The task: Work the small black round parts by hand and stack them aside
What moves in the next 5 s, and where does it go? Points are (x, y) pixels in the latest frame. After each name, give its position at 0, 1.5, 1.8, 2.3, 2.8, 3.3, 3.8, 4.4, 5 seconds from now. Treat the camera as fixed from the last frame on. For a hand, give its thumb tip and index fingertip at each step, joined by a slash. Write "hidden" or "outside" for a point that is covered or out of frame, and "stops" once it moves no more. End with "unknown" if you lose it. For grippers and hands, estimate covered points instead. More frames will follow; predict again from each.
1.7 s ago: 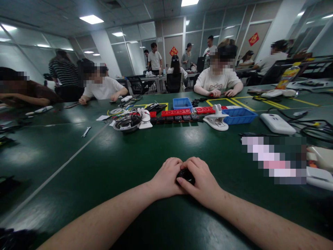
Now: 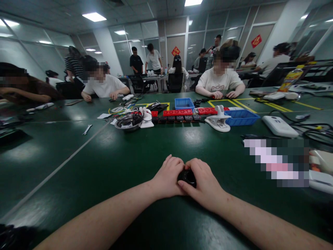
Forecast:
black round ring cap: (188, 177) (190, 176) (189, 177) (178, 178) (178, 178) (190, 175) (189, 177) (179, 179) (187, 181)
left hand: (189, 191)/(187, 173) (192, 192)/(189, 173) (188, 190)/(189, 175) (187, 193)/(189, 179) (188, 193)/(191, 178) (194, 198)/(191, 167) (189, 192)/(190, 176) (185, 194)/(187, 181) (188, 200)/(196, 169)
right hand: (182, 181)/(185, 172) (184, 178)/(186, 173) (185, 179)/(181, 173) (193, 188)/(181, 190) (191, 186)/(181, 189) (185, 180)/(184, 168) (185, 180)/(183, 175) (193, 186)/(182, 190) (191, 184)/(180, 174)

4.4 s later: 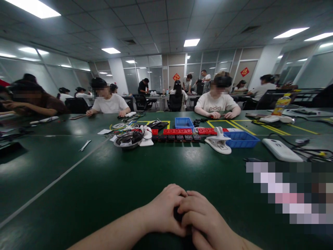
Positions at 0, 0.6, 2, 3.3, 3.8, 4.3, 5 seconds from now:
black round ring cap: (178, 215) (189, 218) (189, 211) (191, 208) (192, 207) (192, 212) (192, 205)
left hand: (186, 235)/(188, 216) (189, 245)/(198, 201) (190, 233)/(190, 209) (197, 234)/(189, 201) (196, 231)/(188, 200) (191, 226)/(192, 204) (198, 237)/(190, 199)
right hand: (195, 227)/(182, 232) (193, 223)/(180, 209) (184, 217)/(185, 207) (182, 214)/(187, 200) (183, 211)/(187, 197) (191, 214)/(183, 204) (184, 209)/(189, 194)

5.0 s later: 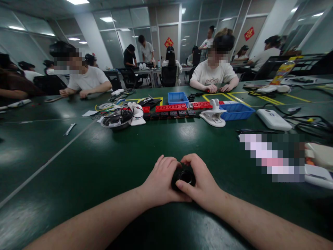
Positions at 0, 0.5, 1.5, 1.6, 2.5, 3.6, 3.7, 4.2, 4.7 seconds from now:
black round ring cap: (184, 176) (182, 174) (179, 181) (183, 177) (170, 186) (183, 177) (183, 178) (172, 185) (183, 183)
black round threaded base: (183, 178) (179, 176) (176, 181) (182, 178) hidden hidden hidden hidden (180, 182)
left hand: (190, 200)/(183, 170) (182, 187)/(182, 171) (184, 200)/(186, 165) (187, 204)/(185, 162) (179, 199)/(182, 183) (187, 195)/(184, 175) (186, 194)/(184, 175) (181, 196)/(183, 180) (185, 200)/(187, 170)
right hand: (176, 180)/(181, 166) (176, 177)/(180, 170) (186, 186)/(178, 177) (181, 181)/(180, 167) (184, 199)/(176, 206) (177, 180)/(180, 174) (177, 180)/(180, 175) (184, 198)/(180, 209) (179, 192)/(175, 174)

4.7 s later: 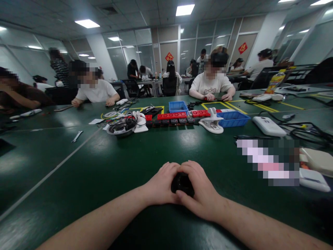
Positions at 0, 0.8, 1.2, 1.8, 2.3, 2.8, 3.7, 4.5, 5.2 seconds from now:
black round ring cap: (183, 183) (182, 182) (174, 184) (185, 179) (183, 181) (173, 186) (181, 181) (189, 165) (189, 174)
black round threaded base: (181, 185) (178, 184) hidden hidden hidden hidden (178, 182) (176, 174) (175, 174)
left hand: (186, 202)/(187, 173) (183, 195)/(184, 181) (181, 200)/(181, 186) (192, 213)/(187, 173) (190, 198)/(186, 179) (179, 198)/(184, 184) (181, 191)/(183, 176) (182, 184)/(178, 171) (181, 180)/(182, 171)
right hand: (180, 191)/(176, 175) (178, 184)/(177, 179) (186, 200)/(181, 211) (178, 180)/(181, 174) (178, 180)/(182, 177) (182, 193)/(174, 195) (176, 187)/(176, 173) (186, 167)/(186, 159) (192, 169)/(189, 170)

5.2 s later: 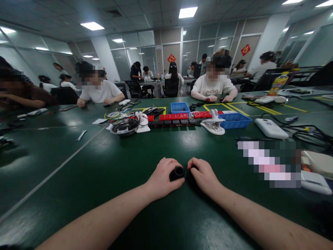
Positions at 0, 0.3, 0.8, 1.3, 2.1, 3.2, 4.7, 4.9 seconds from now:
black round ring cap: (190, 174) (191, 176) (195, 180) (198, 181) (195, 181) (195, 181) (131, 175) (105, 184)
black round threaded base: (177, 174) (177, 174) (183, 178) (183, 178) (115, 186) (30, 237) (18, 248) (18, 248)
left hand: (182, 179)/(183, 171) (182, 179)/(183, 171) (183, 175)/(183, 168) (182, 179)/(183, 169) (115, 181)/(114, 175) (31, 226)/(38, 220) (136, 183)/(137, 168) (109, 191)/(112, 176)
right hand: (193, 169)/(190, 170) (193, 167)/(188, 171) (197, 157)/(192, 157) (200, 157)/(195, 155) (195, 159)/(191, 160) (193, 161)/(190, 163) (200, 155)/(193, 159) (200, 156)/(193, 160)

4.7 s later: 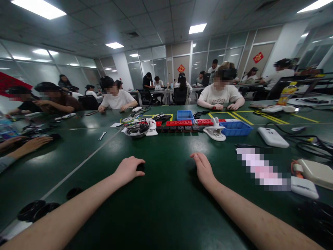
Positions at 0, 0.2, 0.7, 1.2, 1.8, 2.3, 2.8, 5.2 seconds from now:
black round ring cap: (140, 167) (121, 173) (97, 173) (82, 185) (72, 187) (71, 190) (76, 190) (51, 191)
left hand: (144, 174)/(145, 163) (124, 178)/(126, 168) (102, 180)/(104, 163) (85, 186)/(88, 178) (72, 192)/(78, 178) (73, 192)/(81, 182) (79, 191)/(84, 181) (194, 184)/(193, 167)
right hand: (195, 154)/(190, 158) (195, 155)/(190, 158) (194, 157)/(188, 162) (191, 158)/(187, 163) (191, 158)/(187, 163) (191, 158)/(187, 163) (190, 158)/(187, 164) (192, 159)/(189, 158)

